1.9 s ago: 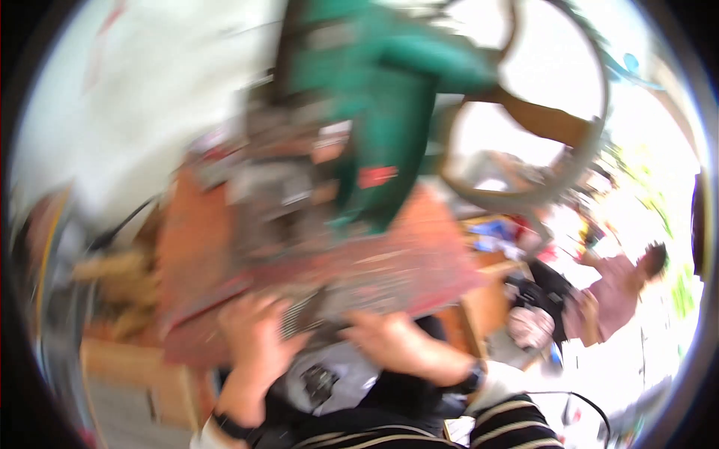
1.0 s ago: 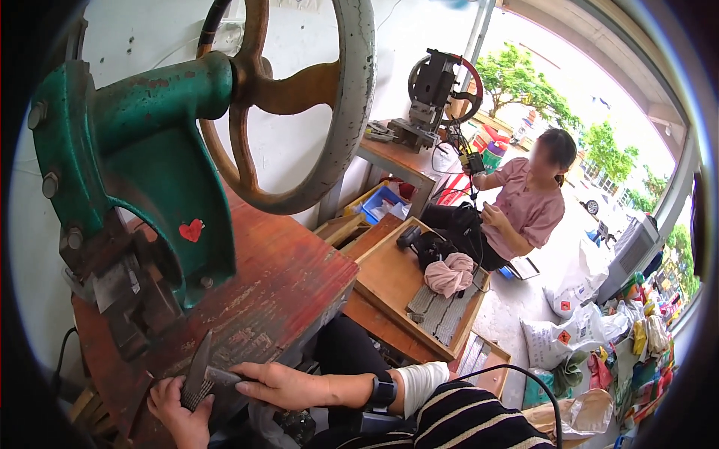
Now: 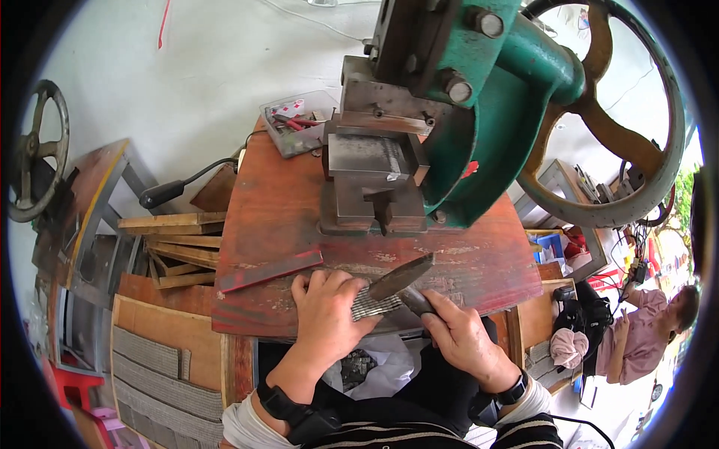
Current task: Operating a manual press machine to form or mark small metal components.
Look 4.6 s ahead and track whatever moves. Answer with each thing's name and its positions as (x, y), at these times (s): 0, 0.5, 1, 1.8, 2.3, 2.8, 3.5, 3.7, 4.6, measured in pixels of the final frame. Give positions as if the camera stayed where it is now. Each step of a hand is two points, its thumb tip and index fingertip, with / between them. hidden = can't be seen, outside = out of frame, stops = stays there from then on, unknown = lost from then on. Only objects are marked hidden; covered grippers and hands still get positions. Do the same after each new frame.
hammer: (409, 292) (421, 286) (423, 289) (432, 303) (539, 304) (500, 300) (424, 308) (433, 305) (465, 274)
stack of metal link strips: (374, 303) (378, 300) (380, 299) (379, 298) (345, 295) (342, 294) (372, 300) stops
left hand: (372, 318)/(363, 285) (377, 318)/(365, 286) (378, 317)/(367, 283) (379, 320)/(368, 285) (336, 315)/(329, 281) (336, 313)/(326, 278) (374, 318)/(363, 286) (376, 317)/(366, 284) (370, 318)/(359, 284)
right hand: (424, 319)/(422, 288) (425, 321)/(427, 286) (427, 324)/(426, 287) (431, 334)/(431, 299) (524, 322)/(521, 304) (477, 327)/(490, 298) (428, 335)/(431, 300) (433, 331)/(439, 298) (423, 304)/(415, 279)

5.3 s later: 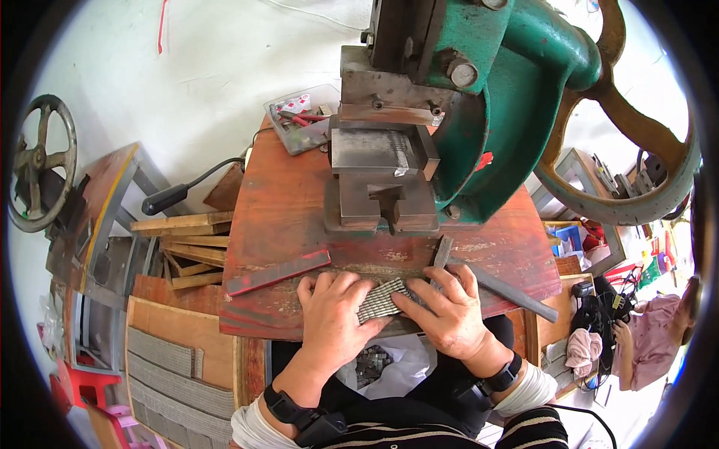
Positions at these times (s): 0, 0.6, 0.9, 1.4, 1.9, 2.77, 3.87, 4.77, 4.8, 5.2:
hammer: (477, 275) (477, 275) (477, 275) (468, 269) (428, 294) (449, 282) (454, 281) (478, 277) stops
right hand: (415, 317)/(400, 294) (416, 318)/(399, 293) (420, 317)/(406, 291) (468, 279)/(475, 257) (446, 314)/(449, 295) (455, 313)/(457, 286) (456, 308)/(456, 276) (417, 311)/(393, 292) (417, 310)/(394, 291) (390, 326)/(366, 305)

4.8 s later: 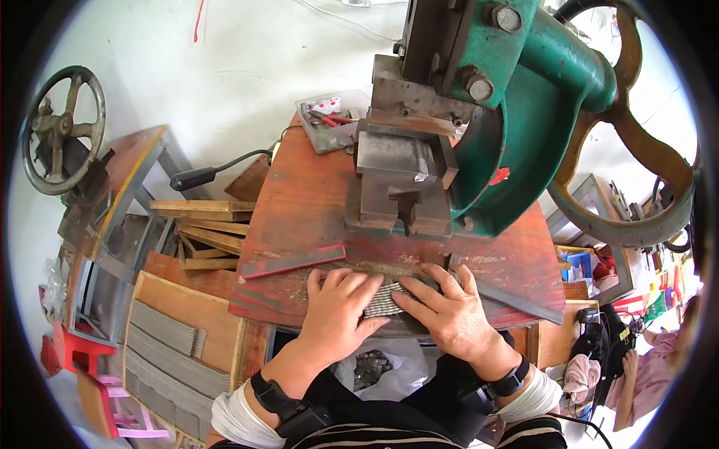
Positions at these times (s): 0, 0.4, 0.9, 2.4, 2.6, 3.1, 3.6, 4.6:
stack of metal link strips: (384, 301) (383, 298) (385, 295) (383, 301) (397, 294) (444, 292) (431, 291) (388, 295)
left hand: (384, 325)/(380, 288) (379, 321)/(370, 285) (383, 317)/(371, 280) (374, 319)/(369, 281) (389, 323)/(385, 281) (440, 324)/(433, 275) (424, 320)/(421, 273) (382, 316)/(378, 272)
right hand: (421, 314)/(400, 293) (393, 326)/(372, 303) (398, 318)/(375, 298) (404, 317)/(393, 277) (413, 320)/(421, 257) (462, 324)/(477, 248) (450, 321)/(463, 249) (402, 317)/(396, 279)

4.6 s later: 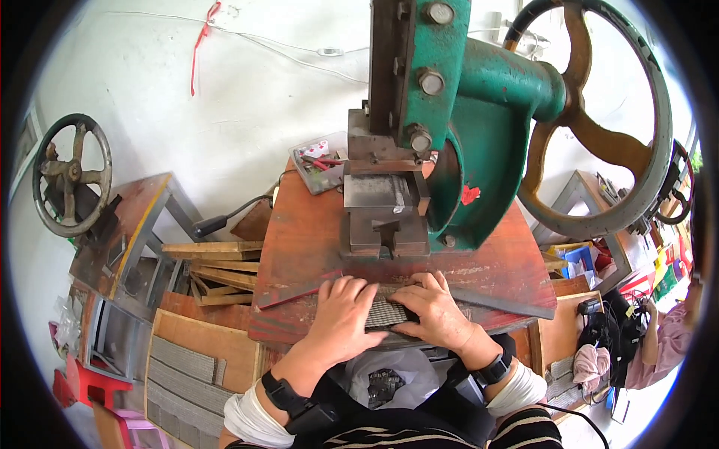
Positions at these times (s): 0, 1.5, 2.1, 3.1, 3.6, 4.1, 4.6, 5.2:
stack of metal link strips: (385, 312) hidden hidden hidden (382, 309) (382, 249) (393, 184) (390, 183)
flat red-edged metal bar: (294, 291) (294, 291) (294, 291) (294, 291) (294, 291) (294, 291) (294, 291) (373, 207)
short metal link strip: (220, 372) (220, 372) (204, 373) (203, 359) hidden hidden hidden hidden
left hand: (383, 331)/(375, 293) (233, 383)/(205, 371) (226, 380)/(211, 371) (211, 367)/(204, 359) (371, 329)/(371, 299) (370, 268)/(360, 230) (363, 200)/(344, 173) (362, 221)/(344, 206)
right hand: (401, 330)/(391, 297) (425, 367)/(421, 360) (426, 361)/(421, 356) (415, 370)/(408, 361) (393, 326)/(379, 285) (403, 273)/(403, 230) (412, 194)/(421, 184) (422, 192)/(424, 185)

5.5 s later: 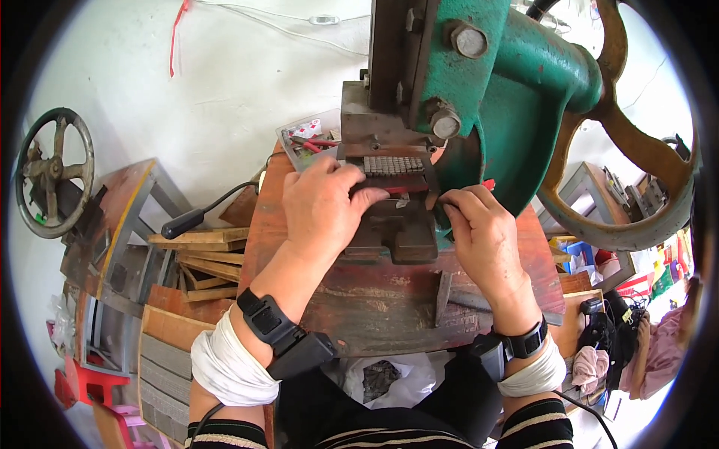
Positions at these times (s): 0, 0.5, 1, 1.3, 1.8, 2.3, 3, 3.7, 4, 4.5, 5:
short metal link strip: hidden hidden hidden hidden hidden hidden (391, 173) (391, 176) (393, 174) (414, 287) (381, 315)
left hand: (384, 200)/(358, 186) (381, 190)/(354, 165) (380, 190)/(355, 165) (382, 189)/(356, 172) (386, 189)/(360, 167) (383, 190)/(355, 169) (376, 196)/(358, 174) (378, 198)/(359, 178) (379, 195)/(361, 174) (378, 189)/(357, 171) (378, 195)/(355, 175)
right hand: (451, 207)/(447, 199) (444, 236)/(442, 219) (427, 198)/(429, 171) (430, 187)/(430, 168) (435, 200)/(435, 174) (436, 198)/(436, 170) (428, 188)/(429, 177) (428, 188)/(420, 174) (431, 184)/(424, 170) (420, 269)/(415, 258) (427, 268)/(425, 254)

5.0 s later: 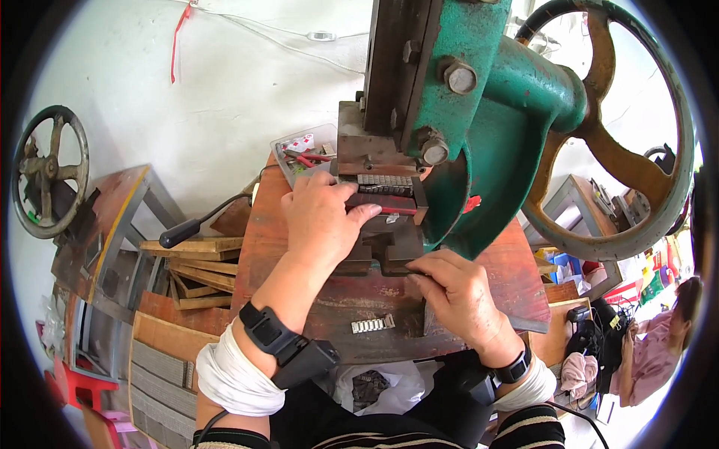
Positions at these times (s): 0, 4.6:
stack of metal link strips: (385, 183) (355, 195)
flat red-edged metal bar: (377, 203) (237, 303)
right hand: (417, 280)/(416, 267) (437, 324)/(421, 300)

